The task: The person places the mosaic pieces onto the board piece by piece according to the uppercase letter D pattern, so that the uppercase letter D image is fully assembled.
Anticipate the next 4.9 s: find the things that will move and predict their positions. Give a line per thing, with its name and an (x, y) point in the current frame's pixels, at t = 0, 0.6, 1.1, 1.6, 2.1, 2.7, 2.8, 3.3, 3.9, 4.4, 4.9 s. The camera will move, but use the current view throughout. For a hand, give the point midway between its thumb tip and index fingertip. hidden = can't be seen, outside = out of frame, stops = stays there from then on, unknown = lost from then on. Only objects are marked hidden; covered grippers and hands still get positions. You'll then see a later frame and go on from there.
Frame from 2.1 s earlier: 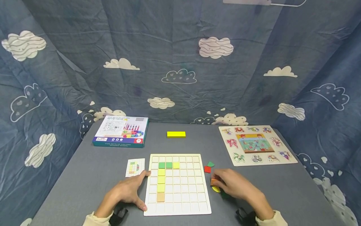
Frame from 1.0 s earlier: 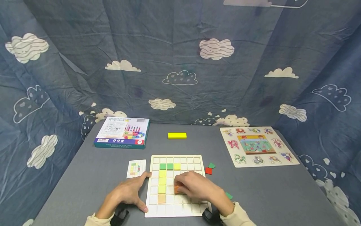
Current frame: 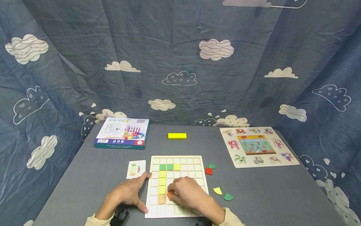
yellow quarter-circle tile: (217, 191) (217, 191) (217, 191) (217, 191) (217, 191) (217, 191) (217, 191) (218, 190) (214, 187) (205, 180) (194, 177)
right hand: (176, 195) (176, 200) (174, 198) (174, 197) (180, 196) (210, 187) (214, 187) (221, 192) (219, 186) (210, 177) (198, 176)

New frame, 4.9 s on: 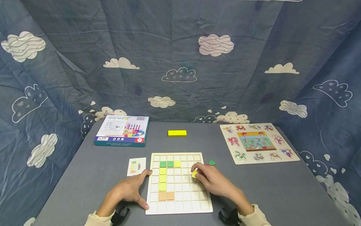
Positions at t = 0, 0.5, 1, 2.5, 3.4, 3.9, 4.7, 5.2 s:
yellow quarter-circle tile: (195, 174) (184, 178) (180, 189) (178, 195) stops
right hand: (198, 173) (190, 176) (184, 185) (182, 195) (182, 192) (192, 189) (225, 193) (230, 193)

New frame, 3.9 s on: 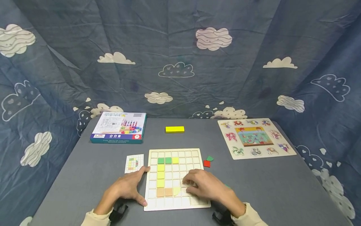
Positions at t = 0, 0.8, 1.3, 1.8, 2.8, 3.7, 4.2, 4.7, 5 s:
green quarter-circle tile: (226, 188) (226, 188) (226, 187) (220, 182) (188, 173) (184, 182) stops
right hand: (191, 185) (223, 189) (228, 188) (224, 182) (193, 171) (189, 180) stops

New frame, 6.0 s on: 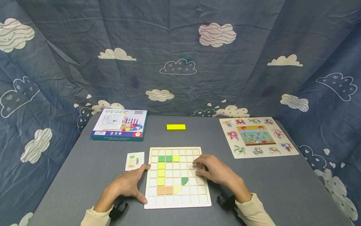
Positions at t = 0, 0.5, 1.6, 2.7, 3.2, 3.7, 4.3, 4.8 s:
red square tile: (208, 163) (208, 163) (207, 163) (197, 164) (187, 171) (185, 173) stops
right hand: (199, 168) (211, 165) (211, 164) (203, 164) (193, 170) (191, 173) stops

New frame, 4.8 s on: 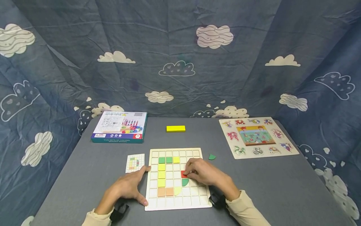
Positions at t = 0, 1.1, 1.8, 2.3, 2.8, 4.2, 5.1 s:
green quarter-circle tile: (212, 157) (212, 157) (212, 156) (207, 156) (194, 160) (183, 166) (183, 166)
right hand: (190, 175) (216, 158) (216, 155) (211, 154) (198, 157) (188, 163) (187, 163)

